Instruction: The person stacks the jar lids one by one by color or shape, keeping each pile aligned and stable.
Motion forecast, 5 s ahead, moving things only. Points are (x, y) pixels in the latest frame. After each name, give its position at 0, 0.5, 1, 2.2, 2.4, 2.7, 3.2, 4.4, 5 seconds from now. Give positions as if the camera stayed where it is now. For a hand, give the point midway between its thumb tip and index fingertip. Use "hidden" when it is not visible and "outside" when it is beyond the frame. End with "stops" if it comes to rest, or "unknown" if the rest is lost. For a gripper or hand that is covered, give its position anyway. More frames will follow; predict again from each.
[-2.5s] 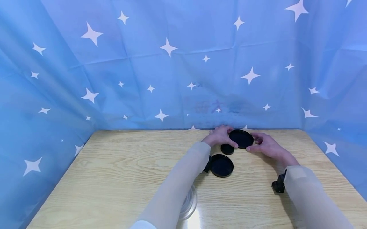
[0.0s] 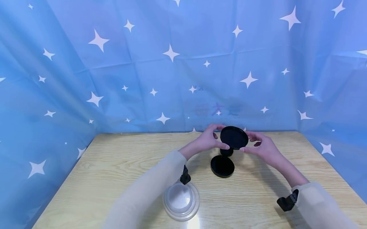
large black jar lid: (234, 138) (230, 144) (229, 152) (228, 180) (229, 182) (230, 187) (233, 194) (236, 200) (235, 200)
left hand: (232, 137) (227, 143) (224, 153) (222, 180) (223, 183) (226, 189) (229, 198) (232, 204) (229, 203)
right hand: (248, 140) (244, 146) (243, 155) (242, 181) (243, 183) (245, 188) (249, 196) (249, 202) (249, 200)

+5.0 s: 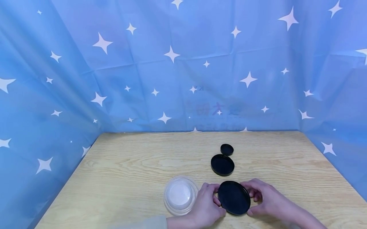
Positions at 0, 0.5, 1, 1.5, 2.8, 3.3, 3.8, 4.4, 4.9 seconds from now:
left hand: (228, 200) (229, 202) (225, 170) (222, 157) (220, 160) (220, 162) (220, 162) (221, 161) (221, 159)
right hand: (248, 198) (251, 197) (246, 177) (240, 163) (235, 166) (234, 165) (234, 166) (235, 163) (236, 163)

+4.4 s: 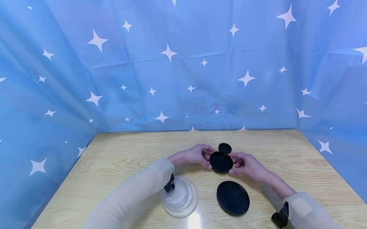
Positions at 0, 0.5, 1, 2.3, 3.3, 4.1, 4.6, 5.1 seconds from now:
medium black jar lid: (221, 162) (222, 161) (222, 161) (230, 180) (233, 193) (232, 195) stops
left hand: (219, 160) (219, 159) (220, 159) (225, 178) (229, 195) (229, 198) (231, 197) (229, 177)
right hand: (233, 163) (234, 162) (235, 161) (244, 179) (246, 191) (245, 194) (245, 193) (245, 180)

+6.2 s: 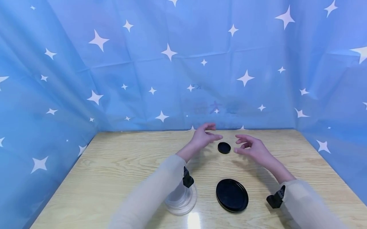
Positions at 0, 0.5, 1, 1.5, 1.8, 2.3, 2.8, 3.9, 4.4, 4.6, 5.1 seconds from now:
small black jar lid: (224, 148) (224, 148) (224, 148) (225, 148) (225, 148) (225, 148) (225, 147) (227, 149) (232, 150) (233, 151) (232, 155)
left hand: (224, 130) (224, 133) (225, 139) (226, 142) (226, 144) (227, 147) (227, 148) (230, 149) (234, 150) (235, 151) (235, 156)
right hand: (240, 142) (236, 141) (234, 143) (234, 145) (234, 146) (233, 148) (233, 149) (235, 150) (240, 150) (241, 152) (241, 155)

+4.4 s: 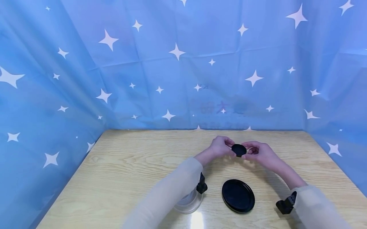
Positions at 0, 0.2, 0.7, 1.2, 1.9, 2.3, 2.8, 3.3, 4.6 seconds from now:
small black jar lid: (239, 150) (240, 151) (240, 156) (241, 164) (240, 185) (238, 192) (236, 196) (235, 196) (232, 196)
left hand: (240, 151) (242, 152) (242, 156) (242, 165) (241, 185) (239, 192) (238, 197) stops
right hand: (247, 151) (248, 152) (248, 156) (249, 164) (249, 184) (247, 192) (244, 196) stops

